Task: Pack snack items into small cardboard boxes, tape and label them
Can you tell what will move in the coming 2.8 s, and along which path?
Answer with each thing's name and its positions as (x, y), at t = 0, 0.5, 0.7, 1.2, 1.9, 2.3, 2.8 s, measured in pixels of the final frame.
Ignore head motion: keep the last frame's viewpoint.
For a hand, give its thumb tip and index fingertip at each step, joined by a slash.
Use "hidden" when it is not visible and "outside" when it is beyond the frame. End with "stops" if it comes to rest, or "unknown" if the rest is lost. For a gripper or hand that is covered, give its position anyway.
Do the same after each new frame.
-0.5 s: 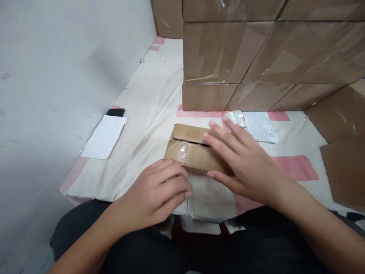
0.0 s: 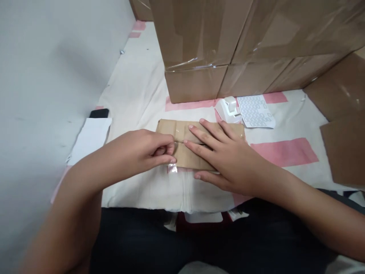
left hand: (173, 159)/(162, 161) (180, 163)/(159, 160) (172, 152)/(159, 158) (170, 146)/(160, 145) unknown

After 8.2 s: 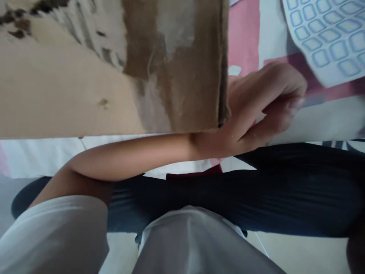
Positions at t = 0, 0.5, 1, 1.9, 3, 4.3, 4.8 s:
taped cardboard box with torn top: (108, 61) (108, 61) (108, 61) (91, 67) (100, 59) (95, 55) (94, 48)
left hand: (265, 112)/(220, 109) (269, 111)/(259, 110) unknown

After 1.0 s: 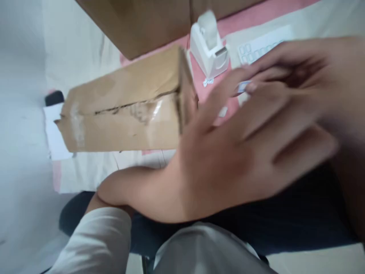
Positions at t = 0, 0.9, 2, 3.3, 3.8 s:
taped cardboard box with torn top: (128, 107) (132, 113) (138, 108) (135, 106) (138, 105)
left hand: (271, 178)/(291, 133) (210, 107)/(204, 65) (218, 117)/(219, 74) (221, 116)/(219, 79) (223, 123)/(229, 83)

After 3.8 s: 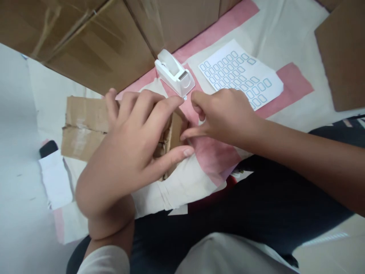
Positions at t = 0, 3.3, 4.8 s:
left hand: (190, 145)/(189, 105) (220, 149)/(230, 146) (222, 146)/(224, 150)
right hand: (182, 135)/(196, 110) outside (300, 36)/(321, 16)

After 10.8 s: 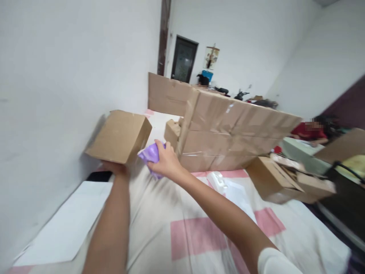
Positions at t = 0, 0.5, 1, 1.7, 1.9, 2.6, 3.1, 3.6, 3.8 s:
open cardboard box with ragged flaps: hidden hidden (213, 235) (246, 255) (247, 256) (250, 261) (241, 239) (258, 269) (254, 264)
purple soft packet: (152, 158) (257, 196) (292, 199) (284, 200) (287, 207) (298, 242) (259, 213) (253, 251) (255, 252)
right hand: (148, 165)/(156, 142) (270, 198)/(266, 176) (337, 220)/(323, 183) (356, 245)/(287, 185) unknown

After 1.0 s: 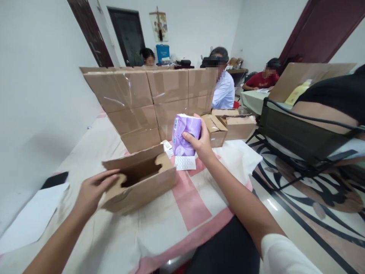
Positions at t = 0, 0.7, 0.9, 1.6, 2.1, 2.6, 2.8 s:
open cardboard box with ragged flaps: (140, 179) (169, 183) (167, 183) (160, 183) (157, 174) (164, 185) (166, 184)
purple soft packet: (186, 135) (182, 138) (181, 142) (177, 159) (165, 153) (170, 178) (171, 178)
left hand: (117, 178)/(119, 172) (153, 185)/(149, 172) unknown
right hand: (182, 135)/(194, 115) (181, 144)/(177, 127) unknown

